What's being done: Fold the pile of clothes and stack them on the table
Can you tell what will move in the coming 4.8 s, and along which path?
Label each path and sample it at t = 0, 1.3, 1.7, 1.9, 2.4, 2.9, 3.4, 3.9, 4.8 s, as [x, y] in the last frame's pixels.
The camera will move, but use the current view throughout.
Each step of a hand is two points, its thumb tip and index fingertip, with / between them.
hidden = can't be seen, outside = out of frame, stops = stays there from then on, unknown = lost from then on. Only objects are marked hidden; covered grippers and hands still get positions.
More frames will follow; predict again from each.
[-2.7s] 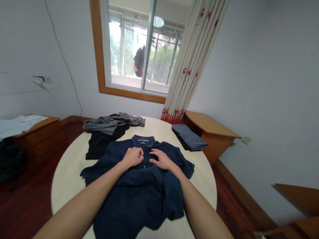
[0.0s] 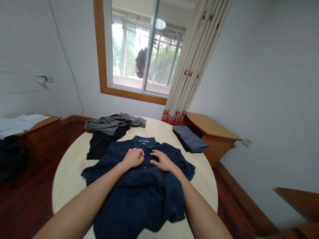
left hand: [142, 157]/[143, 157] [141, 157]/[143, 157] [141, 156]/[143, 157] [143, 156]/[142, 153] [144, 159]/[142, 150] [142, 155]/[138, 146] [134, 151]/[130, 144] [128, 148]/[123, 140] [120, 151]/[119, 152]
right hand: [151, 162]/[149, 155] [151, 162]/[149, 155] [151, 162]/[149, 155] [151, 162]/[149, 155] [151, 158]/[151, 150] [151, 154]/[152, 146] [159, 151]/[164, 146] [163, 152]/[166, 147] [186, 155]/[183, 152]

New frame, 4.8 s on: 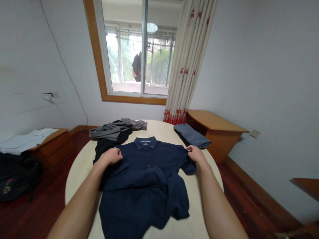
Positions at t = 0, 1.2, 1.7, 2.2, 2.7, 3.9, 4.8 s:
left hand: [124, 155]/[122, 156] [118, 145]/[117, 143] [122, 150]/[118, 148] [124, 149]/[121, 150] [146, 157]/[143, 149] [122, 152]/[121, 146] [99, 142]/[98, 144]
right hand: [188, 153]/[185, 151] [178, 151]/[180, 148] [176, 150]/[178, 152] [180, 148]/[178, 148] [159, 154]/[161, 148] [189, 151]/[191, 153] [192, 155]/[195, 158]

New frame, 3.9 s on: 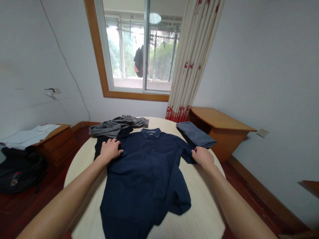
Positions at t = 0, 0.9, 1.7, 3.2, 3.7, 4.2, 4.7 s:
navy short-sleeved collared shirt: [145, 174] [144, 175] [145, 175] [148, 166] [147, 170] [143, 169] [147, 160]
left hand: [122, 150]/[121, 144] [98, 140]/[97, 141] [116, 144]/[106, 147] [142, 139]/[137, 134] [142, 176]/[144, 170] [124, 234]/[134, 209] [108, 163]/[108, 160]
right hand: [192, 151]/[194, 153] [195, 155]/[198, 158] [204, 145]/[210, 140] [160, 137]/[163, 134] [176, 163]/[171, 161] [180, 197]/[168, 186] [197, 149]/[193, 151]

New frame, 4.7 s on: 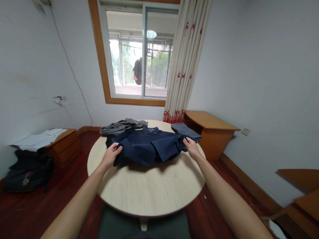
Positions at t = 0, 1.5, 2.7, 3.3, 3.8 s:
navy short-sleeved collared shirt: [149, 146] [150, 164] [151, 158] [151, 162] [152, 164]
left hand: [124, 146]/[121, 147] [143, 149]/[140, 144] [146, 136]/[143, 133] [138, 146]/[136, 142] [144, 149]/[142, 145]
right hand: [182, 138]/[182, 141] [160, 145]/[164, 141] [159, 137]/[161, 135] [167, 145]/[169, 142] [161, 148]/[163, 144]

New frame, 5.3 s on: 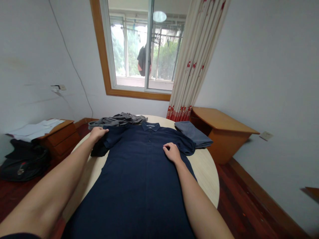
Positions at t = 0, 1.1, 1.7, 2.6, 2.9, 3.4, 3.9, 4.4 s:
navy short-sleeved collared shirt: [142, 171] [145, 166] [144, 165] [144, 165] [144, 165] [145, 167] [145, 165] [147, 163]
left hand: [109, 130]/[106, 133] [135, 133]/[132, 128] [135, 132]/[131, 128] [134, 147]/[132, 141] [132, 147]/[130, 141] unknown
right hand: [165, 147]/[163, 147] [163, 148]/[162, 148] [164, 148]/[162, 148] [164, 148]/[162, 147] [172, 142]/[170, 142] [188, 147]/[188, 148] [166, 138]/[164, 135] [163, 136]/[169, 133]

